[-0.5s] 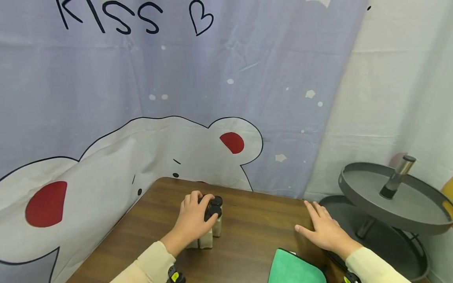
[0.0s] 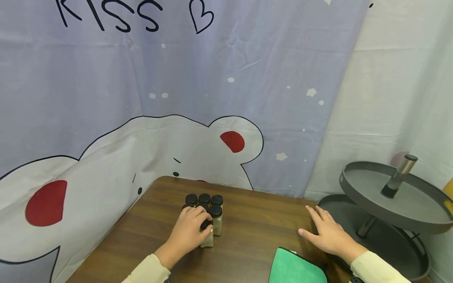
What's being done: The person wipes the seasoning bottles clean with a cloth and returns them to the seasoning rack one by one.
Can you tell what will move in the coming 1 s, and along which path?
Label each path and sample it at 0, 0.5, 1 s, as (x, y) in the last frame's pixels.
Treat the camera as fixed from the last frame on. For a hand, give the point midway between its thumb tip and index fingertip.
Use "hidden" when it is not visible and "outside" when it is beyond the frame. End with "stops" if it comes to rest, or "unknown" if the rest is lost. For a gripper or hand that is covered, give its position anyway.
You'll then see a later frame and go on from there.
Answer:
glass seasoning bottle with black lid: (207, 236) (224, 241) (255, 243)
left hand: (212, 222) (229, 231) (259, 241)
right hand: (301, 216) (298, 219) (294, 226)

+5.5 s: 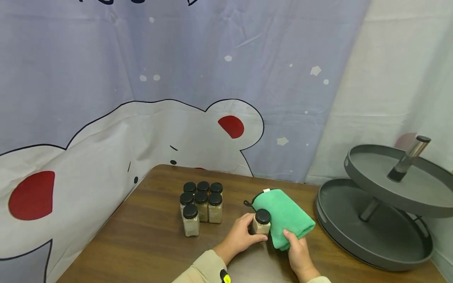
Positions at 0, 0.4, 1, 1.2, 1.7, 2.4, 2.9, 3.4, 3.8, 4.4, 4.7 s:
right hand: (281, 224) (278, 225) (275, 225) (276, 224) (273, 225) stops

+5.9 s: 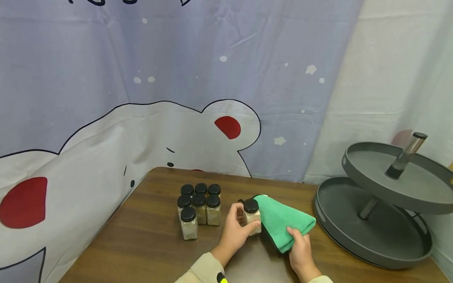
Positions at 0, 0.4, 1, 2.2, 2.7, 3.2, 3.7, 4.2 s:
glass seasoning bottle with black lid: (252, 216) (254, 212) (250, 210) (260, 232) (265, 218) (255, 206) (272, 219) (358, 217)
green cleaning cloth: (284, 221) (275, 225) (275, 226) (275, 214) (291, 215) (286, 236) (279, 262) (279, 262)
left hand: (253, 214) (254, 207) (255, 209) (266, 227) (265, 219) (257, 204) (271, 220) (267, 213)
right hand: (282, 223) (271, 223) (273, 223) (276, 224) (289, 215) unknown

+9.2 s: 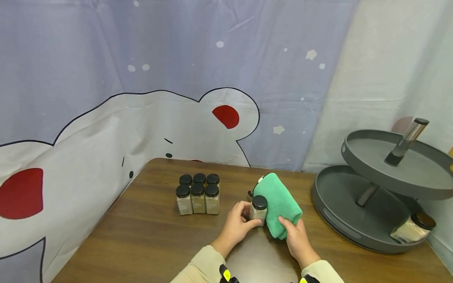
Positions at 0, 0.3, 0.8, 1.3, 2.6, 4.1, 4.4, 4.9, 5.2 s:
left hand: (257, 212) (257, 212) (257, 211) (258, 210) (255, 210) (252, 210) (252, 210) (248, 206) (253, 208)

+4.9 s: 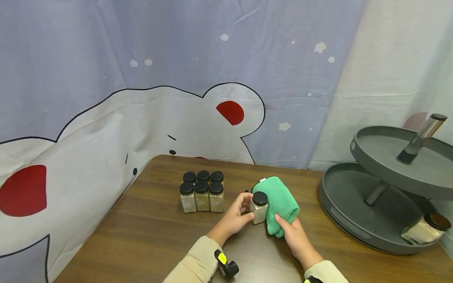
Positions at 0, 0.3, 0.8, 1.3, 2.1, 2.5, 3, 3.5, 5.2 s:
glass seasoning bottle with black lid: (259, 208) (261, 209) (258, 206) (258, 205) (259, 209) (259, 208) (249, 195) (247, 194) (264, 198)
green cleaning cloth: (278, 204) (278, 204) (278, 204) (278, 203) (277, 204) (278, 204) (287, 205) (274, 216) hidden
left hand: (253, 204) (258, 207) (257, 209) (256, 209) (256, 206) (257, 206) (250, 191) (249, 190) (266, 200)
right hand: (273, 211) (271, 211) (271, 213) (274, 211) (271, 212) (271, 213) (286, 203) (276, 210) unknown

